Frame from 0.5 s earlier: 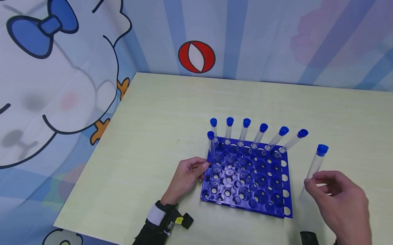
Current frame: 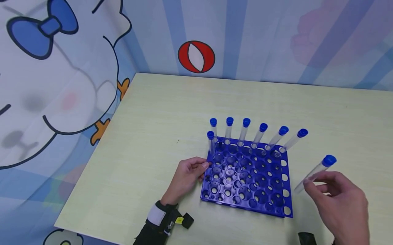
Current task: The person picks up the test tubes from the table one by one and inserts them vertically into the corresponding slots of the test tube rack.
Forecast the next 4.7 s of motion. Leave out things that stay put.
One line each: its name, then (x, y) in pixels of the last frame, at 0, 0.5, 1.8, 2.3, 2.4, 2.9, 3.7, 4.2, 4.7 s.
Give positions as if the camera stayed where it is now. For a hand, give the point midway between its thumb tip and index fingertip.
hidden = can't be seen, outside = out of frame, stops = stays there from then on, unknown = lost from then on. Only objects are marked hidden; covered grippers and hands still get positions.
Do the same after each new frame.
clear test tube with blue cap: (314, 174) (315, 171) (270, 151) (252, 144) (248, 142) (234, 140) (228, 144) (228, 147) (227, 148)
right hand: (299, 173) (301, 170) (261, 153) (246, 146) (242, 145) (230, 143) (224, 145) (224, 148) (224, 149)

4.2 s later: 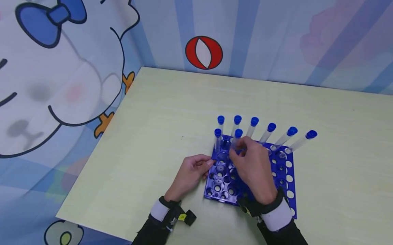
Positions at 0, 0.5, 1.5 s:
right hand: (229, 147) (229, 148) (250, 156)

